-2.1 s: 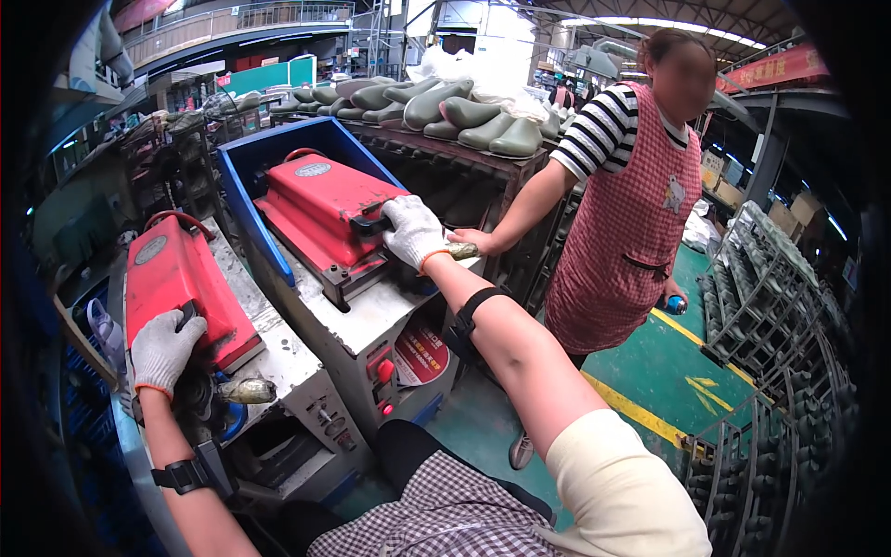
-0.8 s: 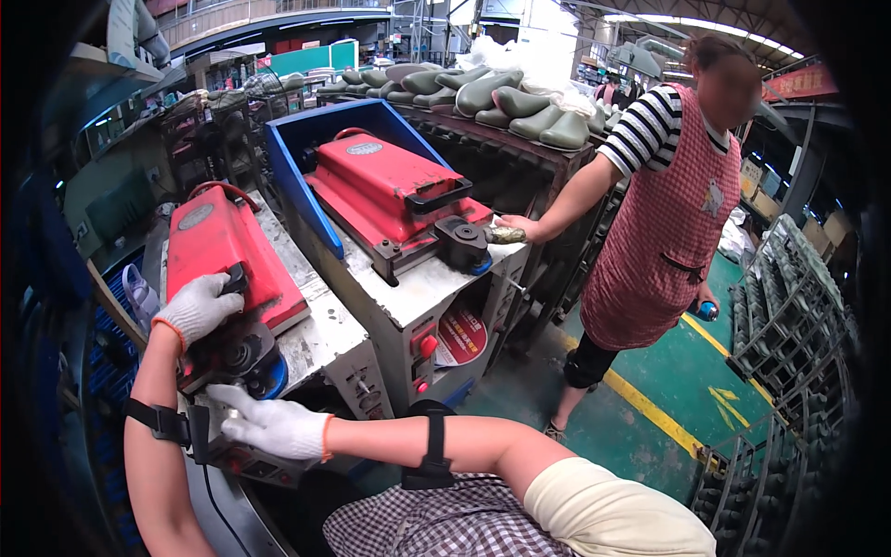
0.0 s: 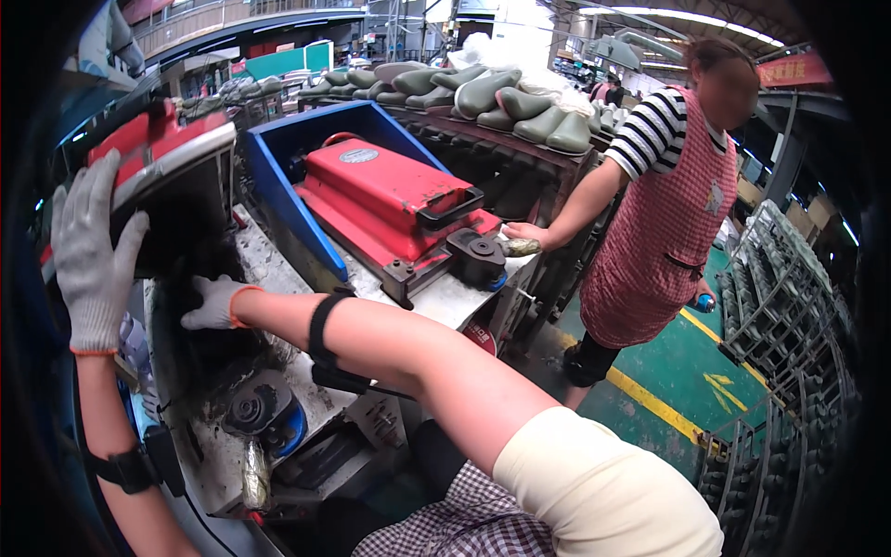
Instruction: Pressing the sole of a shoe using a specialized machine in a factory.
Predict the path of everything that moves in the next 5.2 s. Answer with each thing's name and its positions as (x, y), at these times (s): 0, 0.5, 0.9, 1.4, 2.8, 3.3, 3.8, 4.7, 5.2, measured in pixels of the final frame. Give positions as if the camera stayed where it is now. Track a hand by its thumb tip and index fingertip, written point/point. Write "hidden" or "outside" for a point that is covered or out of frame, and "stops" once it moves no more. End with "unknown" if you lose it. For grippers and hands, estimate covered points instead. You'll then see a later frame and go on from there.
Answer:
red press lid with black handle: (153, 174) (133, 184) (134, 229) stops
black leather shoe on green last: hidden (204, 316) (358, 365) (419, 432) (332, 492) outside (144, 541) stops
left hand: (117, 215)/(109, 153) (95, 237)/(94, 168) (195, 407)/(147, 341) (351, 427)/(386, 400) (330, 553)/(298, 477) outside (135, 523)/(134, 526) unknown
right hand: (185, 327)/(198, 278) (178, 286)/(186, 285) (430, 341)/(371, 321) (476, 420)/(427, 407) (411, 455)/(358, 450) (302, 424)/(280, 398) (332, 371)/(327, 356) (321, 380)/(310, 369) (309, 393)/(299, 385)

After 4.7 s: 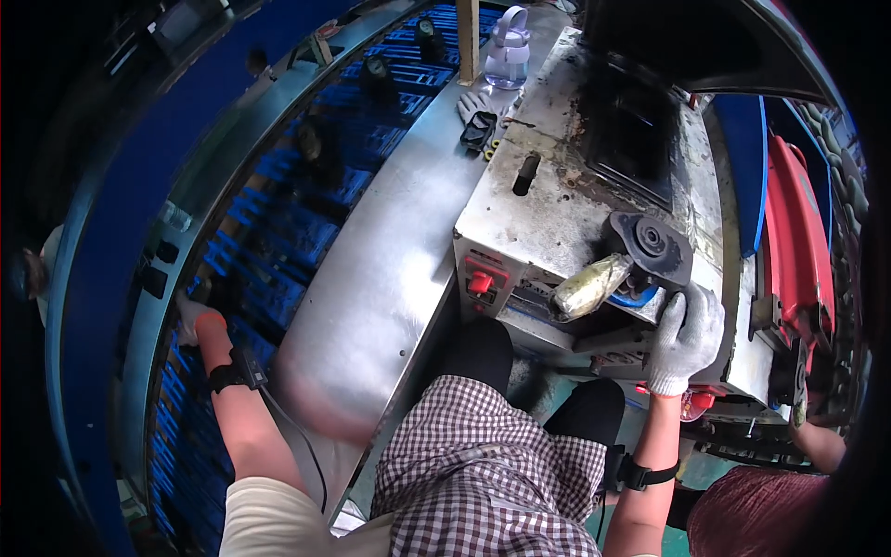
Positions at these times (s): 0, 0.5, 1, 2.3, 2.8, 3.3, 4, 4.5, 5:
red press lid with black handle: (710, 42) (710, 42) (710, 42) (701, 12) (697, 121) (689, 131) (680, 128) stops
cam lock lever with taped handle: (592, 285) (592, 285) (592, 285) (592, 285) (592, 285) (649, 318) (694, 310) stops
black leather shoe on green last: (212, 295) (201, 308) (321, 213) (633, 122) hidden hidden hidden hidden hidden
left hand: (174, 286)/(171, 325) (177, 295)/(187, 292) (245, 231)/(326, 195) unknown
right hand: (681, 295)/(687, 280) (671, 291)/(678, 278) (623, 315)/(640, 211) (666, 149)/(672, 131) (574, 335)/(535, 295) (649, 311)/(617, 291) (800, 377)/(791, 379) stops

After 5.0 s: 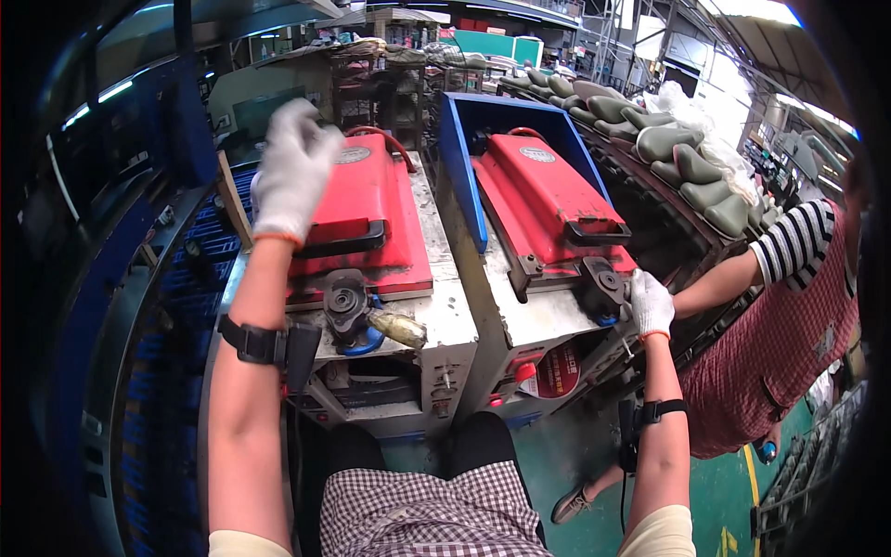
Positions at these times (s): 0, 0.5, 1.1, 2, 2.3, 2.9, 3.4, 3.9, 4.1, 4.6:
red press lid with black handle: (550, 198) (550, 198) (550, 191) (585, 187) (600, 140) (598, 115) (601, 108) (534, 185) stops
cam lock lever with taped handle: (635, 288) (630, 289) (629, 294) (590, 307) (603, 305) hidden hidden (604, 322) stops
black leather shoe on green last: hidden hidden hidden hidden hidden (536, 206) (592, 245) (468, 337) (434, 358) (424, 387)
left hand: (337, 140)/(313, 119) (581, 245)/(585, 203) (579, 256)/(596, 222) (575, 212)/(589, 171) (585, 161)/(599, 123) (564, 84)/(584, 55) (579, 133)/(561, 76) (424, 393)/(439, 374) (405, 418)/(415, 396) (411, 466)/(391, 385)
right hand: (636, 269)/(635, 280) (632, 268)/(631, 277) (633, 282)/(633, 285) (583, 319)/(609, 296) (602, 313)/(619, 292) (530, 220)/(546, 202) (630, 233)/(599, 232) (545, 390)/(508, 353) (498, 410)/(461, 376) (479, 445)/(457, 414)

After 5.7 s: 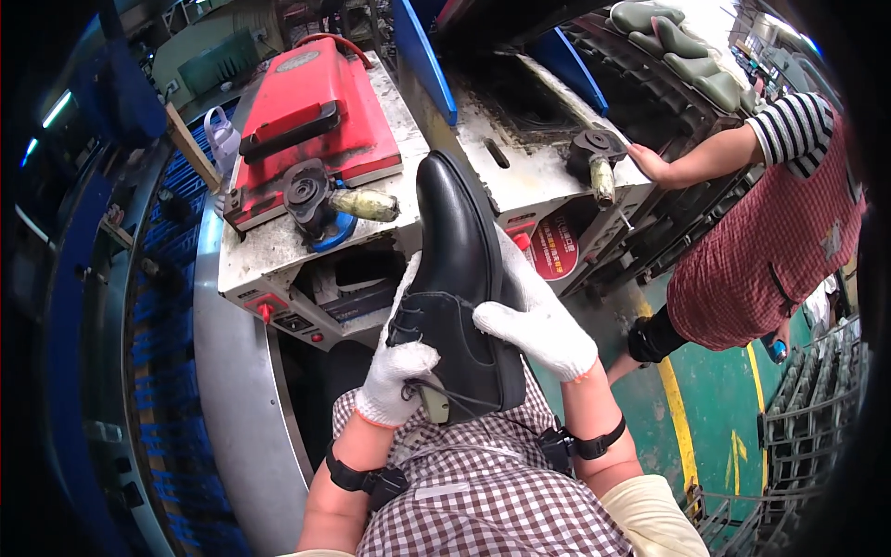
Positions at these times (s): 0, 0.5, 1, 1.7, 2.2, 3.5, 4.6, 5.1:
black leather shoe on green last: (457, 285) (478, 298) (489, 290) (463, 256) (534, 288) hidden (166, 335) (159, 328)
left hand: (438, 358)/(424, 270) (457, 353)/(439, 268) (482, 371)/(452, 271) (498, 343)/(421, 252) (476, 293)/(474, 257) (175, 404)/(185, 388) (157, 308)/(152, 318) (155, 487)/(160, 477)
right hand: (472, 312)/(481, 221) (497, 271)/(498, 232) (498, 289)/(506, 244) (507, 337)/(499, 270) (541, 309)/(528, 280) (342, 215)/(339, 191) (415, 163)/(412, 150) (419, 160)/(417, 149)

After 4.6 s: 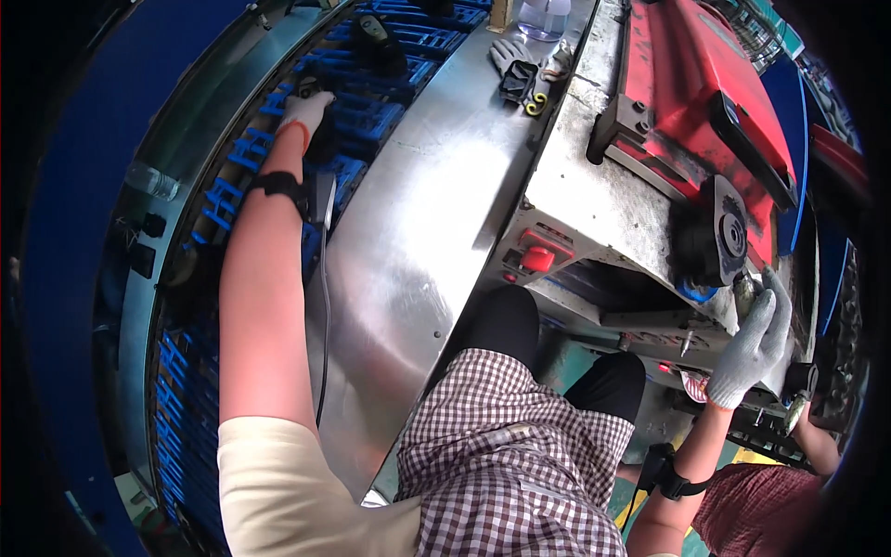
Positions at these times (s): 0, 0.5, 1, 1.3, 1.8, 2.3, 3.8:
black leather shoe on green last: (195, 281) (205, 264) (278, 282) (418, 310) (794, 348) (826, 285) hidden
left hand: (328, 90)/(310, 96) (180, 283)/(194, 269) (209, 383)/(196, 366) (211, 267)/(214, 260) (813, 383)/(805, 267) unknown
right hand: (768, 294)/(769, 272) (766, 287)/(765, 266) (740, 277)/(748, 268) (732, 276)/(738, 263) (770, 481)/(810, 369) (843, 291)/(844, 269) (764, 422)/(784, 402)

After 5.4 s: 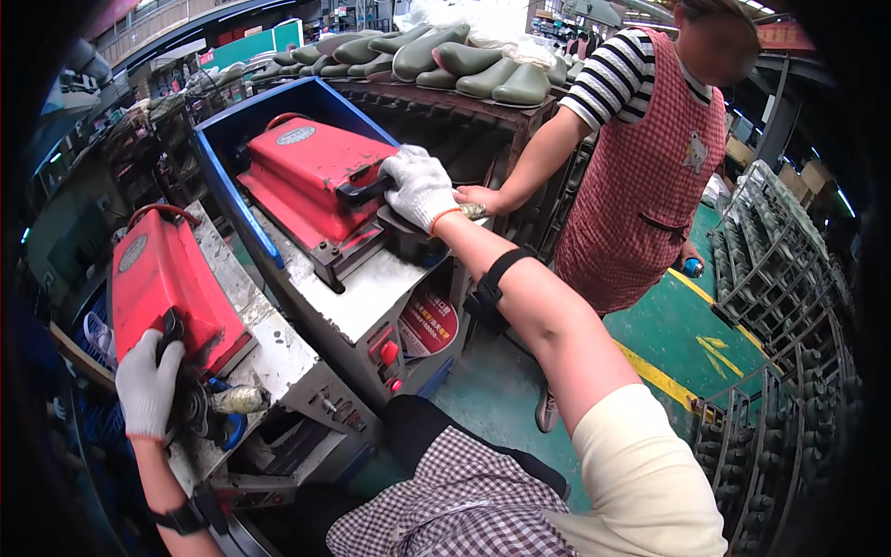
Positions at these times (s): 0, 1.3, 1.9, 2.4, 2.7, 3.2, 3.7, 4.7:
left hand: (172, 349)/(160, 346) (191, 334)/(170, 339) (190, 320)/(176, 336) (190, 324)/(175, 337) (193, 337)/(172, 331) (185, 322)/(173, 339) stops

